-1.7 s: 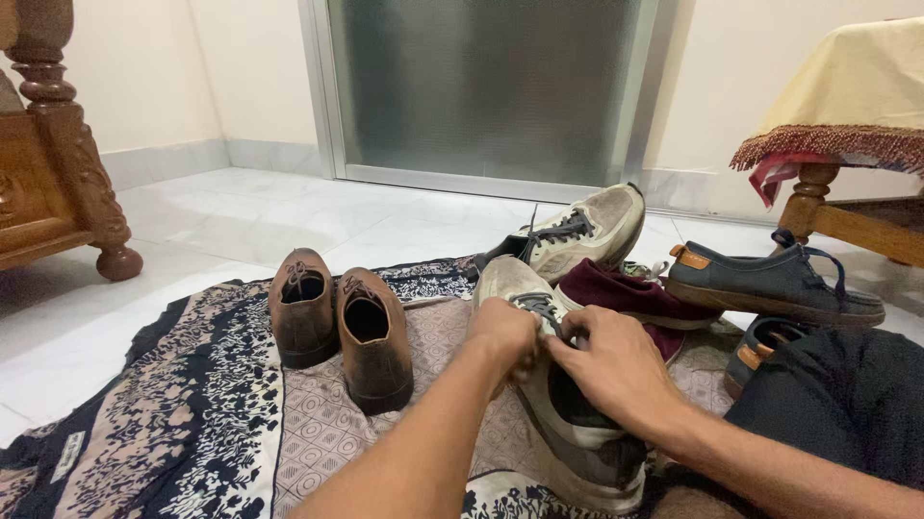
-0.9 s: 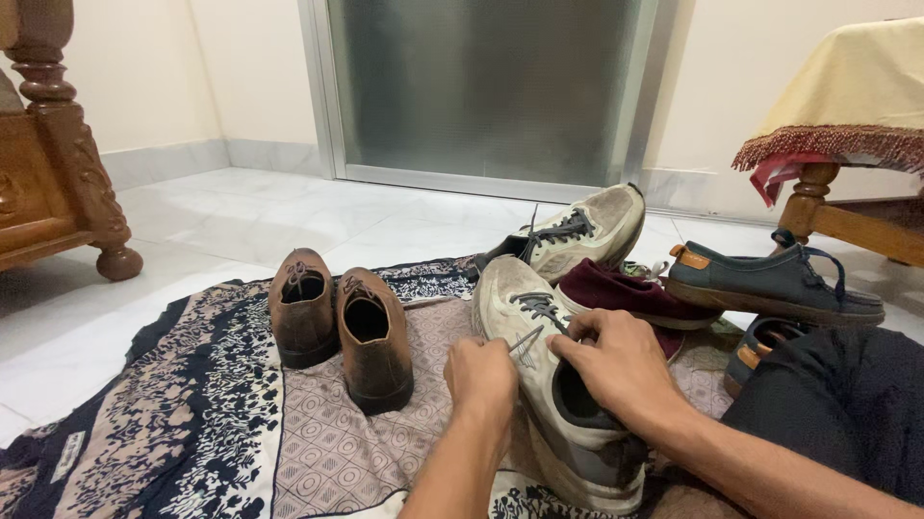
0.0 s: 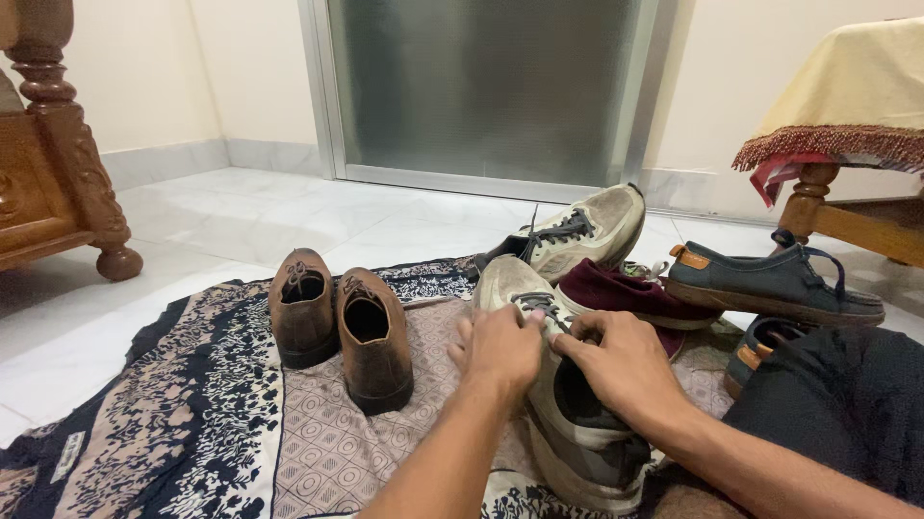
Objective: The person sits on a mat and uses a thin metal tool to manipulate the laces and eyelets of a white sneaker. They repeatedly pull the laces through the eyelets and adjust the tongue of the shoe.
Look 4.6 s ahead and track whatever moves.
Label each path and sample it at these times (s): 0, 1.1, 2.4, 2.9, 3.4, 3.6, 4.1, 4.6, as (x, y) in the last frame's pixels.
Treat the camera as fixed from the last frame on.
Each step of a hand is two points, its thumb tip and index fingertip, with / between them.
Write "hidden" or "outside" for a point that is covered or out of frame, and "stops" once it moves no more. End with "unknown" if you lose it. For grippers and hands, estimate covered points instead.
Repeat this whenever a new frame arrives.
grey shoelace: (537, 307) (536, 323) (539, 320) (535, 326) (544, 306) (541, 307) (541, 316) (537, 323)
left hand: (540, 311)/(518, 321) (510, 337)/(509, 345) (527, 340)/(518, 344) (509, 351)/(499, 354) (554, 312)/(525, 311) (548, 314)/(532, 320) (532, 332)/(520, 335) (512, 338)/(508, 345)

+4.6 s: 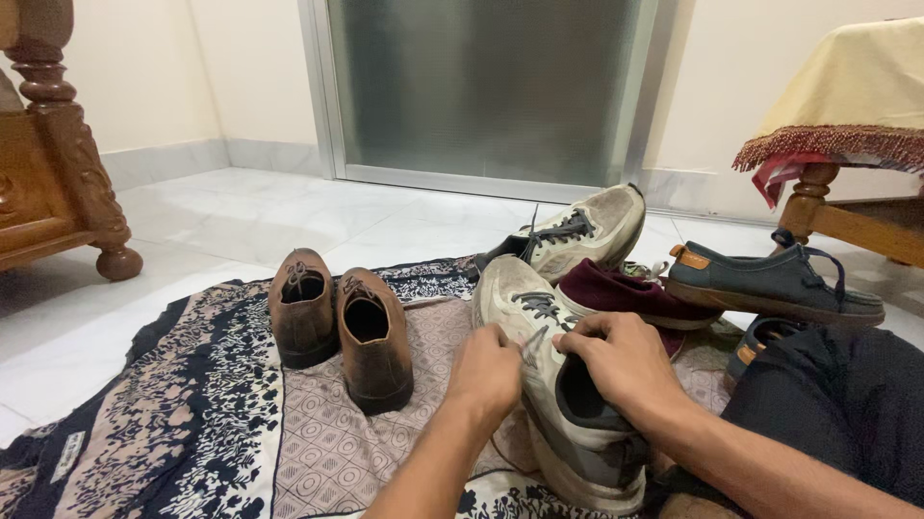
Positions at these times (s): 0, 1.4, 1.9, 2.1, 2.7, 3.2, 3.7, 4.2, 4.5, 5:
dirty white sneaker: (557, 378) (568, 352) (572, 365) (574, 362) (569, 333) (570, 331) (572, 331) (573, 332) (578, 326) (580, 324)
grey shoelace: (537, 323) (563, 314) (553, 297) (558, 298) (554, 290) (552, 295) (554, 296) (554, 300) (567, 287) (572, 282)
left hand: (512, 339)/(508, 346) (529, 334)/(541, 356) (571, 320)/(534, 326) (568, 319)/(537, 315) (529, 292)/(522, 304) (518, 328)/(522, 329) (512, 348)/(517, 349) (487, 382)/(491, 377) (519, 316)/(502, 319) (546, 303)/(537, 304)
right hand: (562, 337)/(573, 337) (569, 365)/(598, 387) (583, 372)/(602, 370) (599, 391)/(641, 359) (603, 325)/(615, 320) (610, 327)/(619, 325) (617, 329)/(620, 330) (621, 330)/(622, 325) stops

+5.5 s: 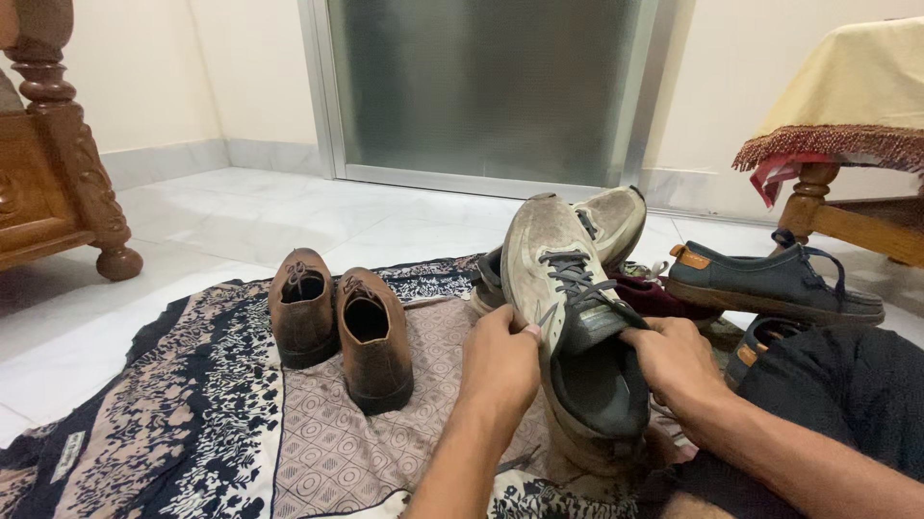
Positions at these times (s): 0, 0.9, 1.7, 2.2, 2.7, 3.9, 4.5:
dirty white sneaker: (577, 329) (578, 329) (576, 347) (575, 359) (571, 375) stops
grey shoelace: (567, 288) (561, 296) (557, 282) (557, 282) (557, 282) (556, 313) (555, 314)
left hand: (534, 323)/(523, 323) (505, 378)/(492, 395) (564, 338)/(532, 314) (563, 343)/(528, 326) (567, 365)/(520, 354) (562, 340)/(540, 336) (553, 340)/(531, 333)
right hand: (623, 331)/(626, 333) (629, 336)/(627, 339) (606, 340)/(600, 294) (588, 314)/(590, 296) (585, 343)/(588, 324) (564, 296)/(587, 322) (599, 278)/(612, 291)

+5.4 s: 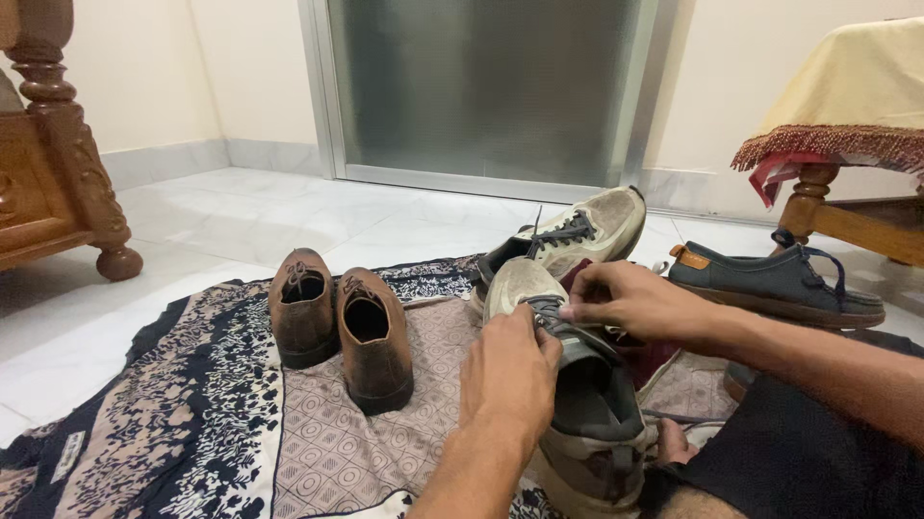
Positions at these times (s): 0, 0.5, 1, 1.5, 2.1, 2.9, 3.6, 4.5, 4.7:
grey shoelace: (552, 314) (560, 316) (547, 312) (553, 315) (544, 311) (553, 314) (540, 313) (537, 315) (697, 329)
left hand: (551, 340)/(533, 339) (549, 333)/(532, 336) (554, 343)/(532, 333) (547, 336)/(532, 333) (551, 338)/(533, 329) (544, 335)/(531, 338) (543, 334)/(529, 335) (513, 327)/(511, 349) (510, 327)/(504, 341)
right hand: (560, 315)/(585, 316) (612, 303)/(634, 306) (561, 349)/(550, 329) (581, 301)/(600, 297) (558, 341)/(548, 308) (607, 288)/(608, 284) (555, 343)/(556, 325) (628, 275)/(631, 282) (682, 248)/(675, 252)

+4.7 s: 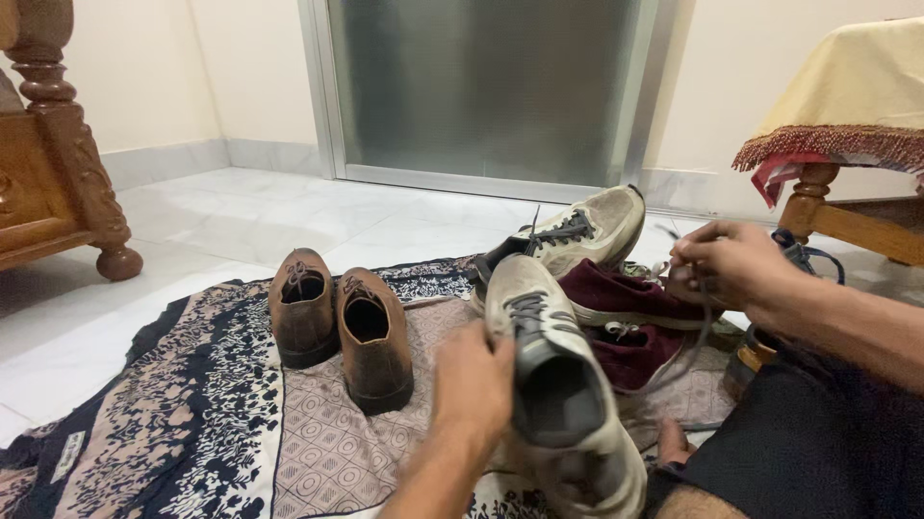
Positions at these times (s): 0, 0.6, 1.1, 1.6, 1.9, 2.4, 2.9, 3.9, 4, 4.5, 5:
grey shoelace: (696, 329) (549, 317) (546, 315) (547, 314) (547, 314) (547, 313) (545, 311) (541, 314) stops
left hand: (509, 327)/(503, 341) (541, 332)/(523, 343) (550, 336)/(541, 329) (557, 370)/(544, 346) (562, 362)/(546, 346) (562, 335)/(539, 334) (547, 328)/(526, 326) (538, 320)/(528, 330) (539, 318)/(527, 328) (535, 336)/(525, 331) (534, 335)/(528, 334)
right hand: (682, 248)/(675, 252) (578, 305)/(579, 306) (572, 318)/(560, 314) (569, 318)/(569, 295) (572, 323)/(560, 296) (571, 318)/(546, 287) (565, 316)/(564, 287) (568, 321)/(569, 293) (563, 320)/(566, 289) (564, 324)/(574, 301) (562, 330)/(579, 307)

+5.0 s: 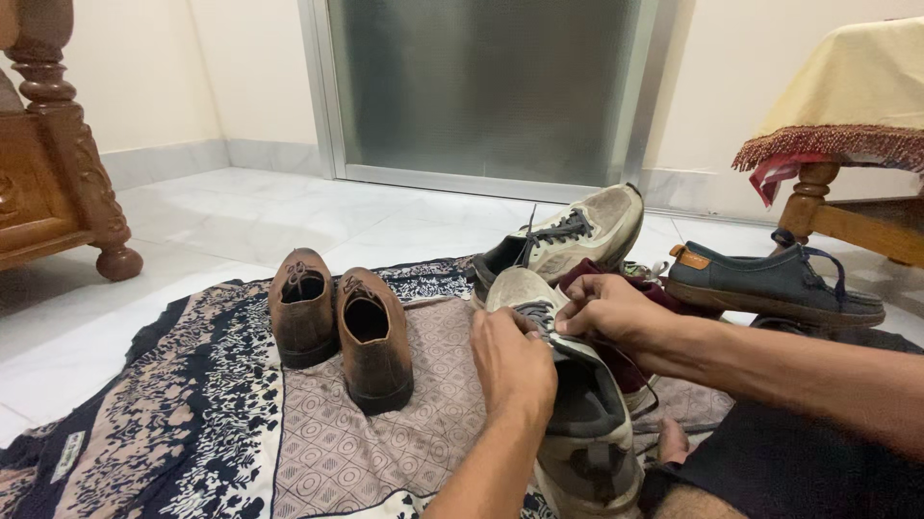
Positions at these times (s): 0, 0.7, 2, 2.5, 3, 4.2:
left hand: (533, 333)/(526, 332) (525, 328)/(526, 315) (562, 395)/(531, 331) (536, 335)/(517, 343) (537, 338)/(522, 349) (538, 358)/(524, 329)
right hand: (560, 328)/(577, 305) (566, 328)/(576, 306) (569, 303)/(580, 288) (555, 308)/(568, 289) (551, 323)/(560, 293) (549, 324)/(539, 296)

